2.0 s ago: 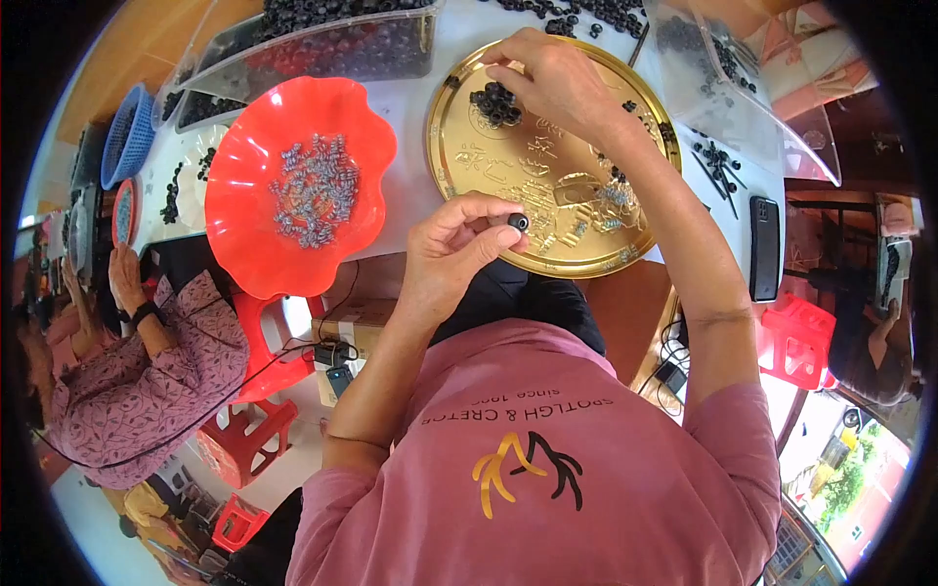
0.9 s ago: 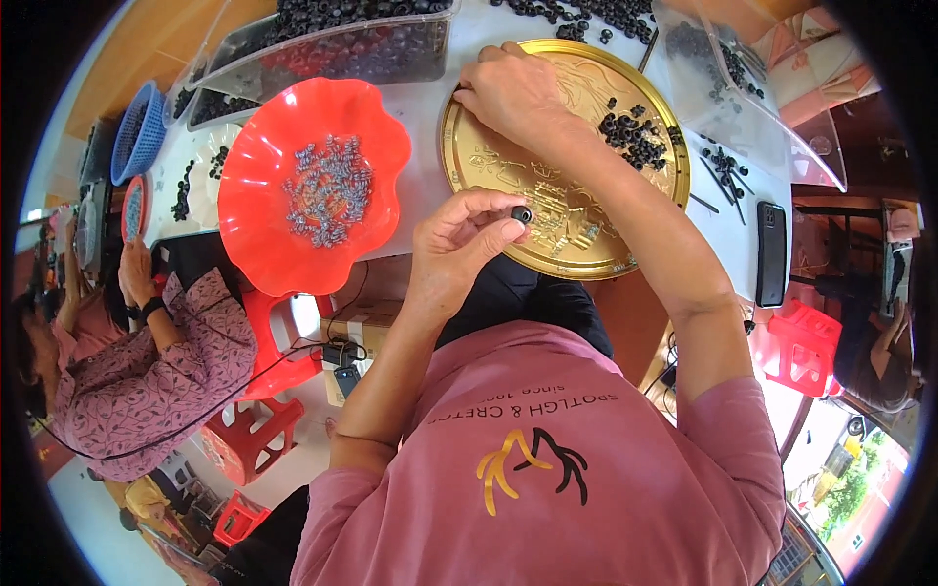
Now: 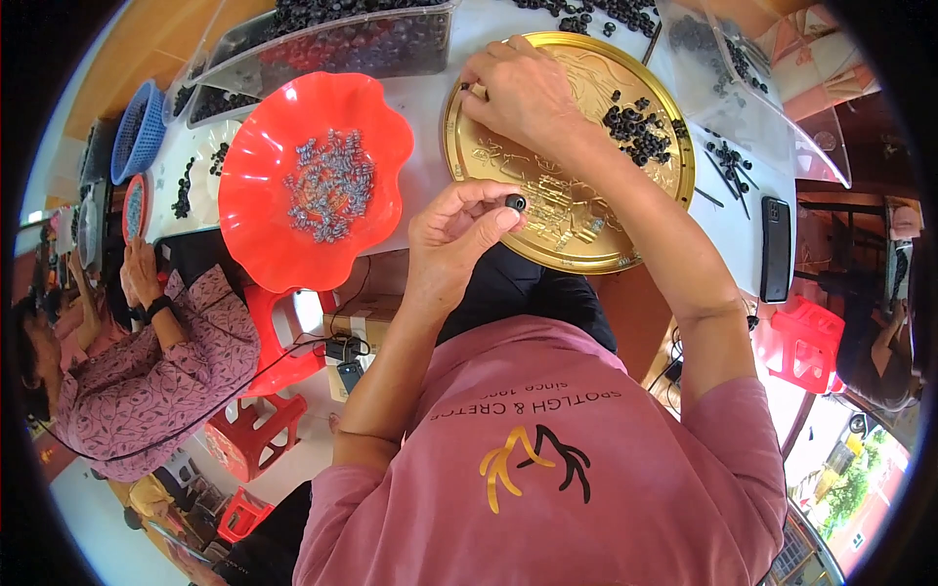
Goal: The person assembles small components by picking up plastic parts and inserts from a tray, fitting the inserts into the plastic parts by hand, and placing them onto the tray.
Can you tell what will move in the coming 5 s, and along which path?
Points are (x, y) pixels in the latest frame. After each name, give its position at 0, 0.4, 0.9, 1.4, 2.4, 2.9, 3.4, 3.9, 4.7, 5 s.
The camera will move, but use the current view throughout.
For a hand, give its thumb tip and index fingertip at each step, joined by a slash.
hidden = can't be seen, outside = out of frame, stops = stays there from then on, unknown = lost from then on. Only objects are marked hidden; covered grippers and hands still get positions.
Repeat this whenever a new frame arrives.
black cylindrical plastic housing: (514, 202) (487, 166) (502, 172) (523, 186) (514, 186) (517, 146) (522, 135) (526, 135) (547, 169) (529, 160)
small black plastic insert: (465, 86) (505, 106) (514, 117) (526, 125) (528, 126) (536, 136) (537, 133) hidden hidden hidden
left hand: (509, 216)/(508, 190) (485, 183)/(482, 147) (495, 188)/(497, 151) (520, 205)/(517, 175) (510, 200)/(510, 162) (510, 162)/(512, 131) (518, 147)/(518, 123) (527, 151)/(526, 126) (542, 180)/(551, 149) (527, 172)/(528, 144)
right hand: (473, 89)/(475, 73) (512, 116)/(506, 100) (531, 124)/(512, 106) (533, 138)/(521, 114) (556, 128)/(531, 110) (559, 142)/(546, 121) (552, 139)/(553, 116) (553, 134)/(553, 112) (569, 151)/(515, 163) (562, 139)/(517, 164)

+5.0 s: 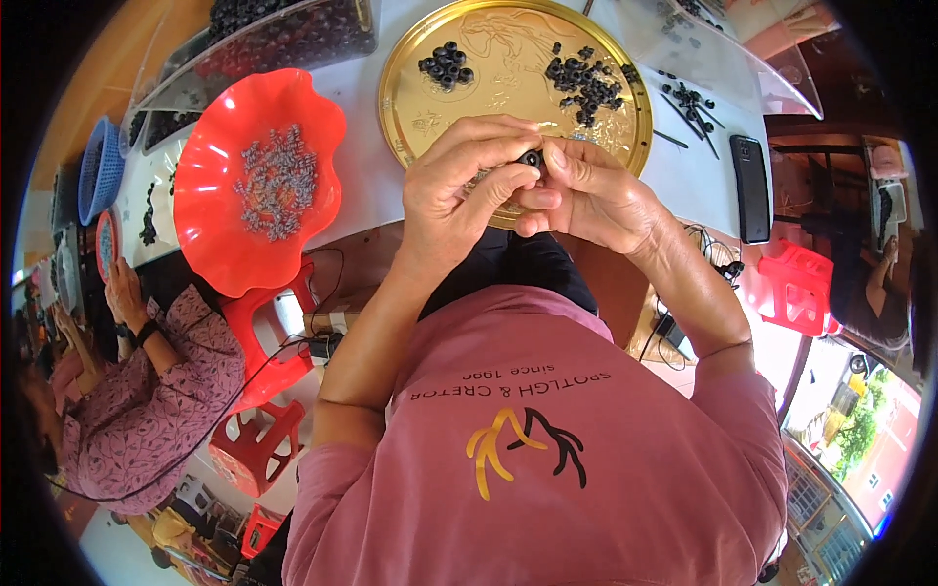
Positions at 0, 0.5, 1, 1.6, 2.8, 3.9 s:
black cylindrical plastic housing: (531, 160) (553, 162) (551, 164) hidden hidden hidden
black cylindrical plastic housing: hidden hidden hidden hidden (481, 199) (453, 232)
left hand: (528, 172)/(529, 144) (553, 172)/(562, 140) (557, 177)/(563, 144) (477, 200)/(481, 173) (480, 212)/(475, 187) (450, 247)/(448, 223)
right hand: (563, 139)/(518, 163) (589, 149)/(525, 153) (576, 157)/(531, 162) outside (496, 194)/(490, 205) (411, 173)/(405, 162)

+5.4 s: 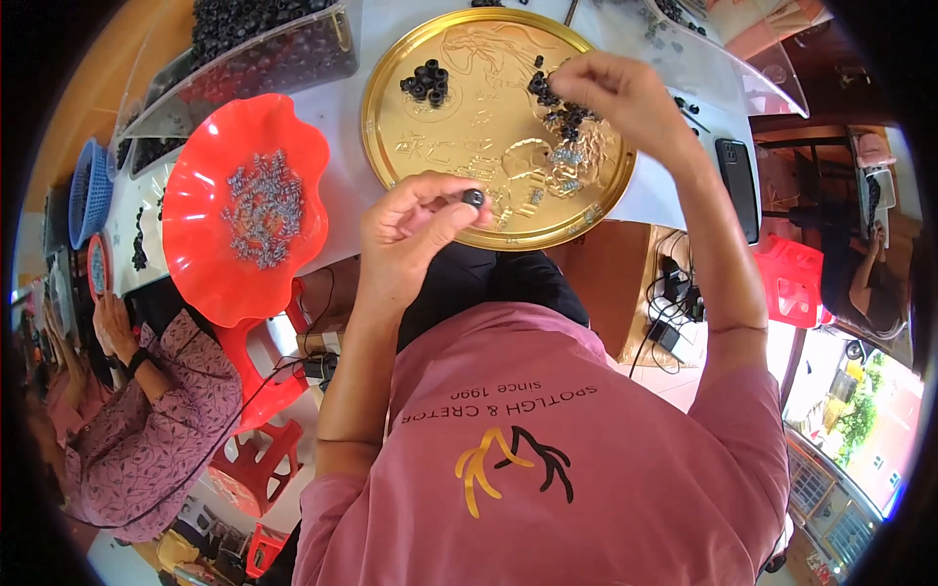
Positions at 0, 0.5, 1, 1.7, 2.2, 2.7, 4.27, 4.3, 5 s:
black cylindrical plastic housing: (472, 198) (468, 182) (477, 161) (480, 167) (489, 168) (494, 168) hidden hidden hidden
small black plastic insert: hidden hidden (496, 121) (502, 158) (499, 169) hidden hidden hidden hidden
black cylindrical plastic housing: hidden hidden hidden hidden hidden hidden (449, 104) (449, 104) (496, 132)
left hand: (465, 211)/(471, 184) (463, 196)/(465, 169) (479, 179)/(475, 142) (476, 182)/(477, 156) (486, 180)/(487, 156) (496, 182)/(495, 160) (482, 205)/(489, 178) (482, 206)/(489, 179) (474, 160)/(483, 137)
right hand: (559, 87)/(559, 84) (524, 63)/(525, 55) (510, 125)/(491, 110) (520, 161)/(516, 144) (516, 169)/(516, 156) (514, 169)/(517, 152) (493, 89)/(481, 66) (476, 100)/(465, 78) (503, 145)/(507, 122)

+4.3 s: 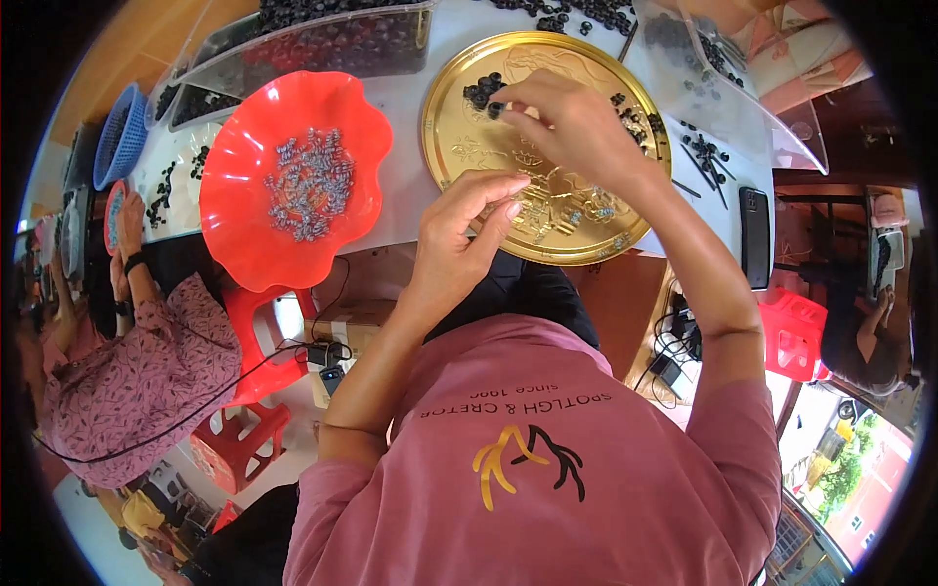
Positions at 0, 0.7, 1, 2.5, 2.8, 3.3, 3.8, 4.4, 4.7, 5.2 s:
black cylindrical plastic housing: (494, 111) (532, 143) (518, 165) (526, 208) (533, 214) (531, 204) (530, 217) (496, 209) (509, 207) (503, 205)
left hand: (512, 207)/(522, 182) (511, 163)/(521, 145) (515, 175)/(519, 151) (524, 221)/(523, 197) (534, 226)/(533, 204) (530, 216)/(528, 193) (521, 225)/(528, 201) (489, 218)/(492, 194) (501, 216)/(506, 192) (498, 214)/(503, 190)
right hand: (519, 111)/(511, 90) (538, 154)/(544, 136) (544, 186)/(537, 167) (554, 217)/(552, 202) (555, 218)/(555, 213) (547, 206)/(547, 200) (540, 206)/(542, 199) (615, 128)/(613, 122) (585, 140)/(584, 134) (612, 112)/(612, 103)

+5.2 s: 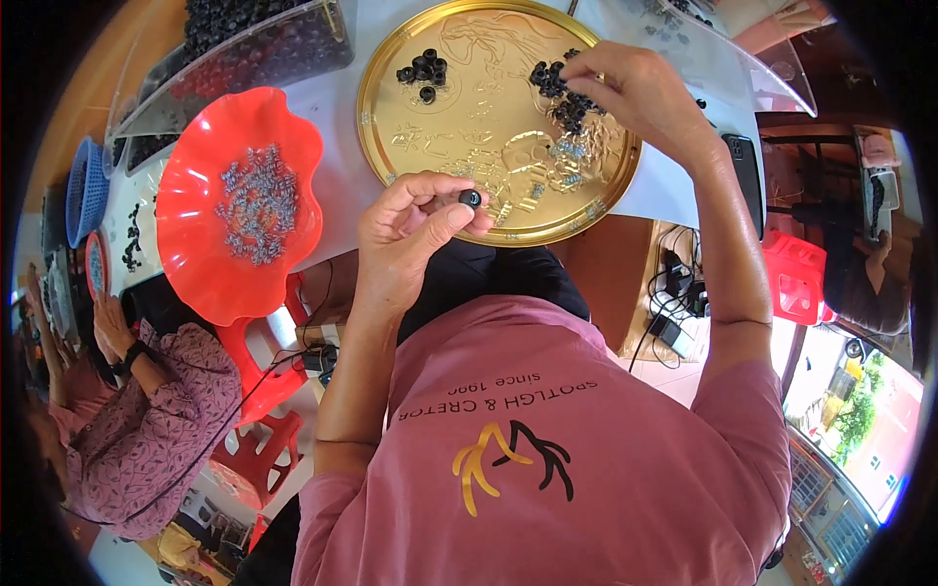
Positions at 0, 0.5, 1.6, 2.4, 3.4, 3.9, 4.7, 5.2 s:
black cylindrical plastic housing: (469, 198) (470, 186) (484, 149) (523, 182) hidden hidden hidden hidden
black cylindrical plastic housing: (427, 94) (427, 94) (427, 94) (427, 94) (427, 94) (452, 117) (483, 175) (478, 182)
left hand: (463, 211)/(466, 182) (465, 200)/(465, 173) (480, 160)/(479, 136) (523, 190)/(526, 162) (465, 191)/(471, 166) (442, 172)/(441, 146) (492, 186)/(473, 157) (489, 183)/(480, 164)
right hand: (582, 75)/(580, 64) (516, 120)/(508, 112) (510, 154)/(508, 137) (553, 174)/(518, 185) (490, 71)/(472, 58) (469, 120)/(462, 112) (498, 151)/(491, 193) (486, 174)/(485, 178)

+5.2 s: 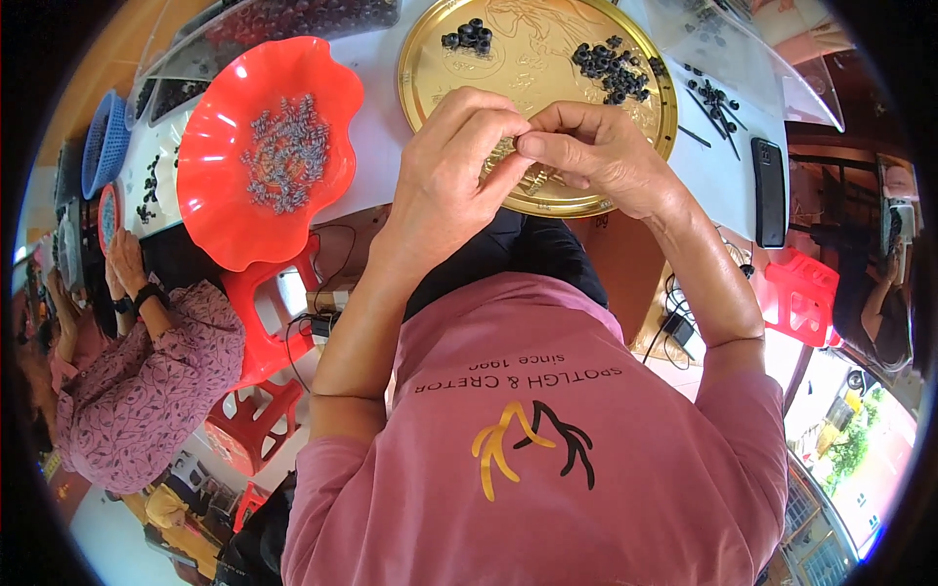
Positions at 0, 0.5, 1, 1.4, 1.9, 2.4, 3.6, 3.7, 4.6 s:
black cylindrical plastic housing: (517, 142) (476, 172) (449, 189) (467, 165) (521, 165) (517, 143) (468, 100) (473, 94) (469, 111)
left hand: (526, 148)/(520, 126) (480, 189)/(476, 160) (452, 206)/(449, 178) (466, 182)/(465, 151) (513, 177)/(518, 148) (513, 160)/(522, 131) (472, 119)/(472, 91) (479, 112)/(479, 82) (474, 126)/(476, 103)
right hand: (525, 136)/(521, 145) (560, 112)/(555, 114) (527, 141)/(523, 128) (528, 133)/(533, 120) (536, 169)/(546, 162) (512, 71)/(511, 69) (520, 59)/(505, 47) (523, 68)/(507, 50) (516, 60)/(514, 47)

